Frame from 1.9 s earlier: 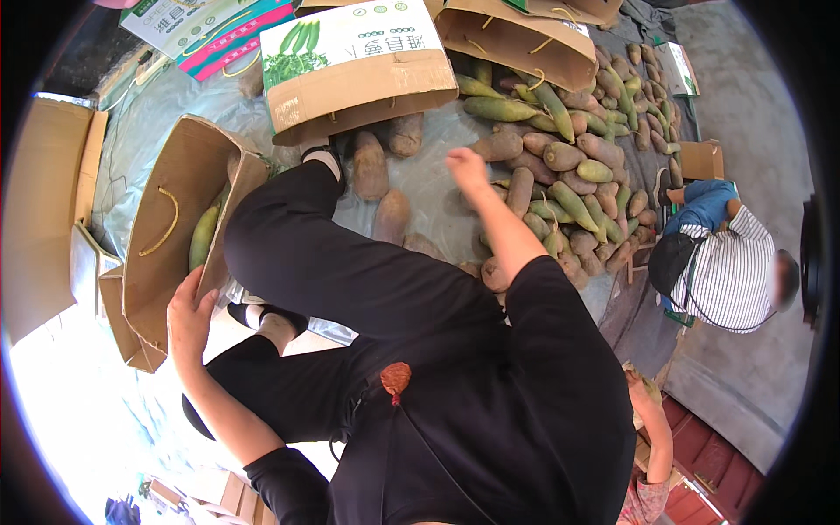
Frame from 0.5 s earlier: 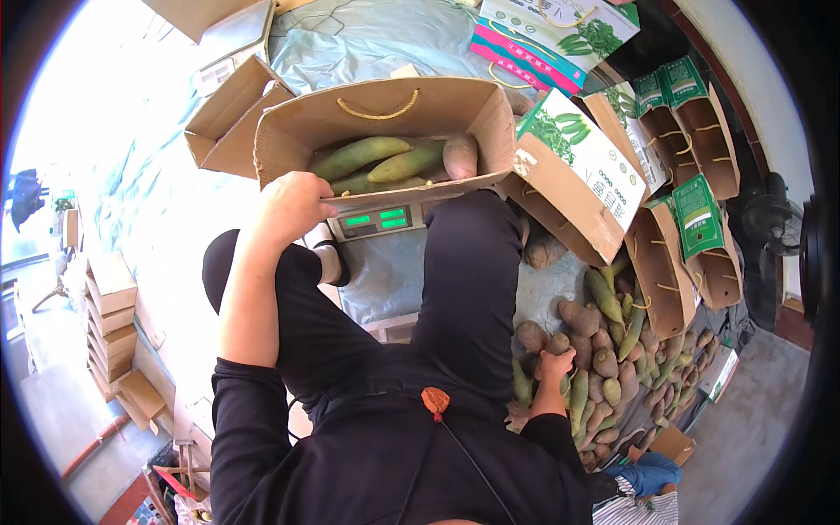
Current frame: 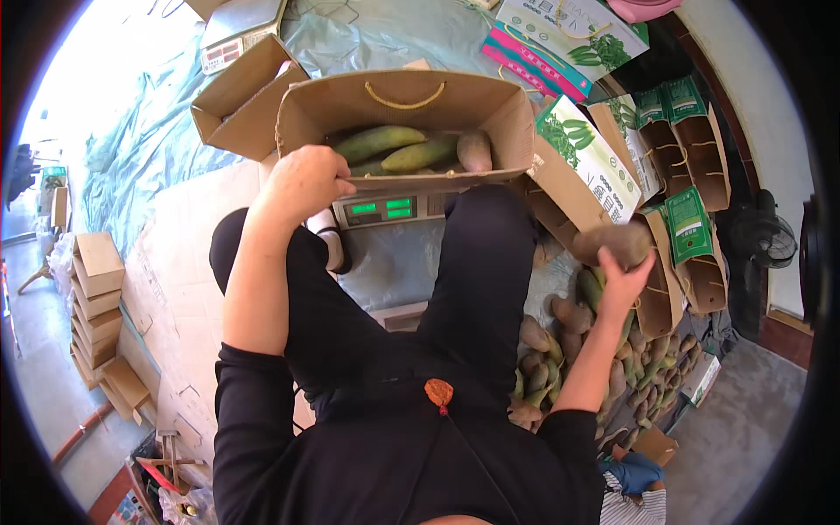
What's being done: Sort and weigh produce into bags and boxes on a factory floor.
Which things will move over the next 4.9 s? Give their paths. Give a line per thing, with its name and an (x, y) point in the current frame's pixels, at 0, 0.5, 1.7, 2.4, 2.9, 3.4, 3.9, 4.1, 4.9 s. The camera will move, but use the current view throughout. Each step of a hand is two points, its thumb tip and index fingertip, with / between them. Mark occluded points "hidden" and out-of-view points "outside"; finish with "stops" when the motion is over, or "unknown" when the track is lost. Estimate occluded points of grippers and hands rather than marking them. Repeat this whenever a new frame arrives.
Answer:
brown sweet potato: (613, 244) (488, 82) hidden hidden hidden hidden hidden hidden hidden
green radish: hidden hidden hidden hidden (537, 378) (535, 370) (590, 342) (643, 263) (430, 139)
left hand: (349, 189)/(342, 180) (352, 184)/(347, 169) (357, 160)/(359, 134) (347, 147)/(352, 127) (353, 146)/(358, 129) (359, 147)/(362, 128) (360, 144)/(364, 123) (359, 143)/(360, 121) (350, 132)/(352, 109)
right hand: (605, 250)/(640, 235) (477, 111)/(499, 46) (497, 341)/(498, 338) (536, 359)/(539, 355) (537, 380)/(550, 379) (538, 378)/(531, 382) (630, 336)/(622, 337) (713, 284)/(698, 278) (583, 228)/(579, 217)

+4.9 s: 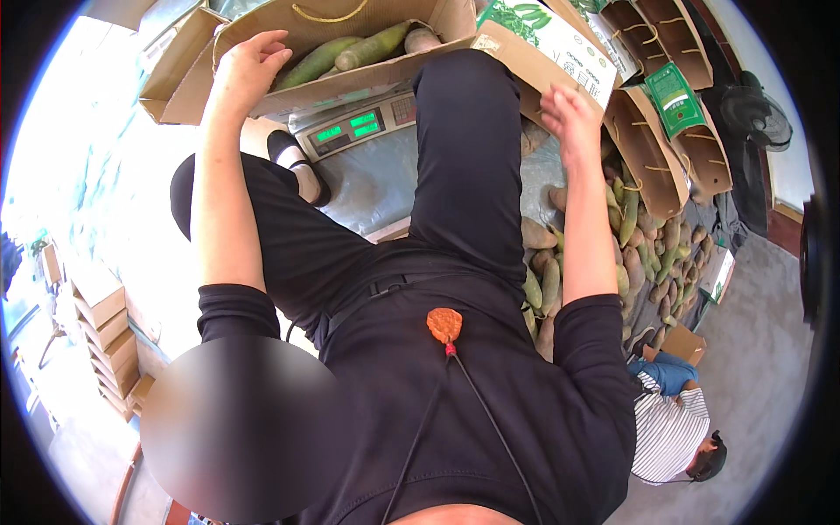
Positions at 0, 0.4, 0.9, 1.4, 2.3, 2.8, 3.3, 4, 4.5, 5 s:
long green radish: hidden hidden hidden hidden hidden (540, 265) (590, 197) (323, 47) stops
left hand: (283, 52)/(281, 34) (286, 56)/(284, 38) (281, 61)/(281, 44) (273, 64)/(274, 47) (276, 67)/(277, 51) (285, 68)/(286, 52) (286, 58)/(285, 43) (267, 50)/(264, 29) (264, 46)/(259, 27) (265, 43)/(260, 25)
right hand: (555, 93)/(549, 85) (514, 190)/(511, 186) (483, 201)/(484, 199) (487, 193)/(486, 190) (548, 273)/(552, 253) (546, 278)/(547, 269) (608, 205)/(621, 189) outside outside outside

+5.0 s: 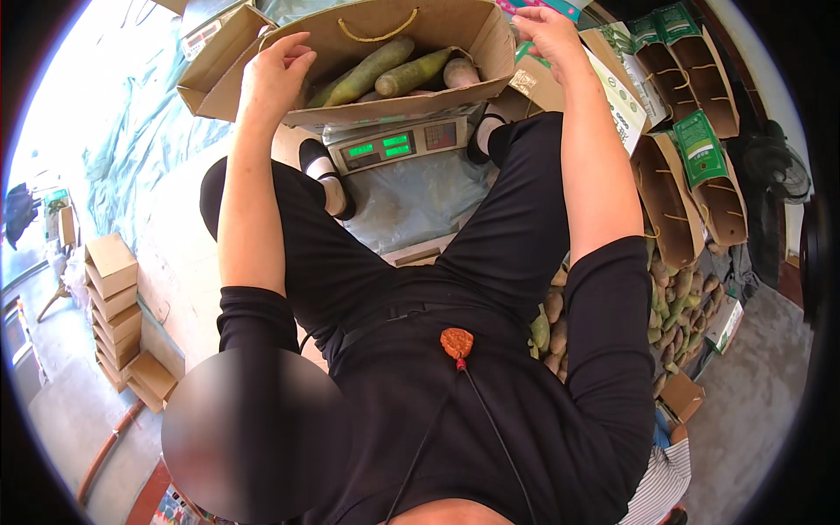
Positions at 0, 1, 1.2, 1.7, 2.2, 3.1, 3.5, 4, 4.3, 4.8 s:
printed cardboard gift bag with yellow handles: (391, 60) (383, 58) (381, 59) (374, 53) (243, 137) (263, 310) (238, 325) (246, 303) (254, 318) (268, 366)
left hand: (310, 55)/(307, 36) (274, 40)/(242, 35) (288, 70)/(263, 85) (274, 87)/(264, 98) (212, 209)/(214, 214) (243, 365)/(233, 374) (269, 211)/(255, 198) (292, 252)/(285, 242) (302, 275)/(300, 267) (351, 342)/(348, 335)
right hand: (517, 23)/(519, 14) (499, 66)/(516, 75) (502, 67)/(517, 76) (502, 45)/(514, 53) (328, 57)/(338, 53) (253, 130)/(259, 125) (536, 52)/(534, 54) (535, 238)/(534, 240) (527, 225)/(526, 226) (568, 157)/(560, 157)

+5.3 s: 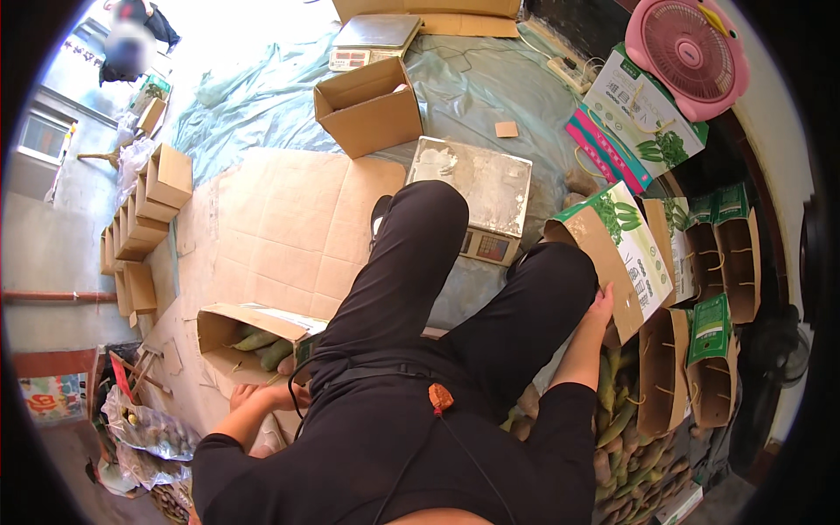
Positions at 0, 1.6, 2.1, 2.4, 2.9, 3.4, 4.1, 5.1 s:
printed cardboard gift bag with yellow handles: (617, 256) (490, 145) (489, 150) (491, 148) (479, 155) (473, 153) (476, 159) (472, 161)
left hand: (306, 407)/(309, 402) (453, 162)/(459, 148) (454, 177)/(461, 157) (453, 178)/(465, 155) (430, 175)/(440, 166) (433, 180)/(447, 167) (438, 189)/(445, 180) (437, 186)/(445, 177)
right hand: (615, 281)/(606, 276) (481, 170)/(483, 163) (556, 175)/(556, 160) (588, 263)/(590, 254) (482, 354)/(485, 355) (528, 378)/(532, 376) (514, 391)/(517, 384) (523, 382)/(528, 372)

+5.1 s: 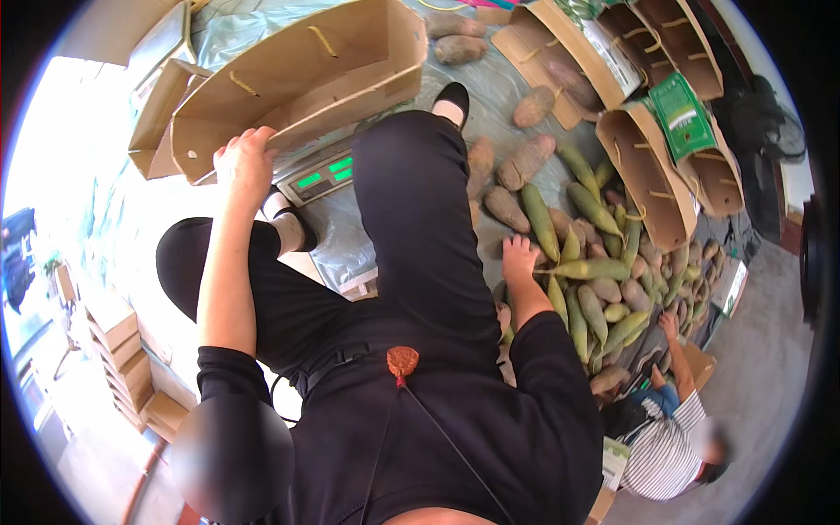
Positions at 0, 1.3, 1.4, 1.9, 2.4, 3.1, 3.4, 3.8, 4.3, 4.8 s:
brown sweet potato: hidden (368, 38) (349, 55) hidden hidden hidden hidden hidden (390, 81) (390, 81)
printed cardboard gift bag with yellow handles: hidden hidden hidden (554, 83) (554, 83) (554, 83) (554, 83) (562, 80) (551, 79) (568, 127)
right hand: (510, 253)/(509, 240) (362, 46)/(390, 3) (341, 65)/(367, 21) (415, 80)/(415, 64) (464, 237)/(464, 223) (490, 223)/(492, 210) (494, 217)/(498, 205) (540, 137)/(547, 123) (548, 42)/(566, 7) (557, 122)/(553, 97)

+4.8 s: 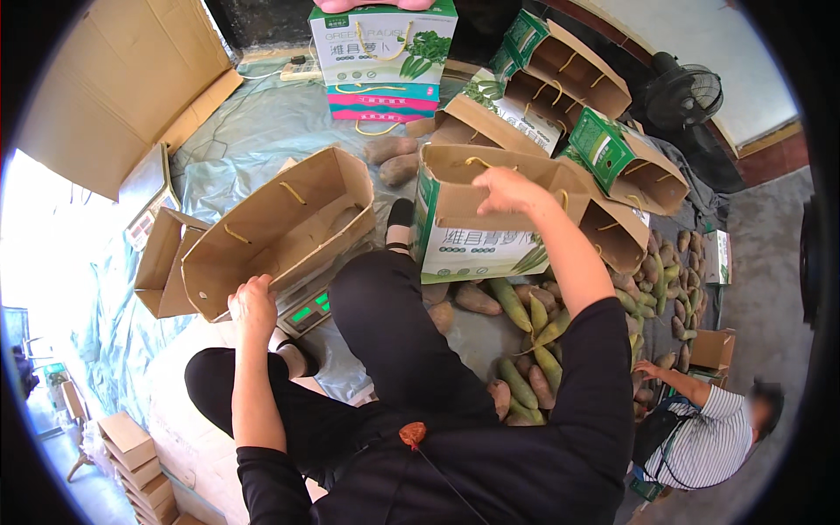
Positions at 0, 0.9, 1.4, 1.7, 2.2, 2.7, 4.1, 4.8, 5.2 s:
printed cardboard gift bag with yellow handles: (496, 213) (485, 167) (468, 178) (444, 173) (464, 180) stops
green radish with thin root: (538, 312) (538, 312) (538, 312) (538, 312) (538, 312) (538, 312) (508, 292) (510, 293) (314, 222)
right hand: (485, 213)/(477, 191) (458, 213)/(449, 200) (440, 224)/(434, 205) (448, 244)/(459, 224) (498, 206)/(492, 210) (454, 304)/(453, 304) (490, 296)/(486, 290) (562, 256)/(561, 251) (385, 153)/(364, 145)

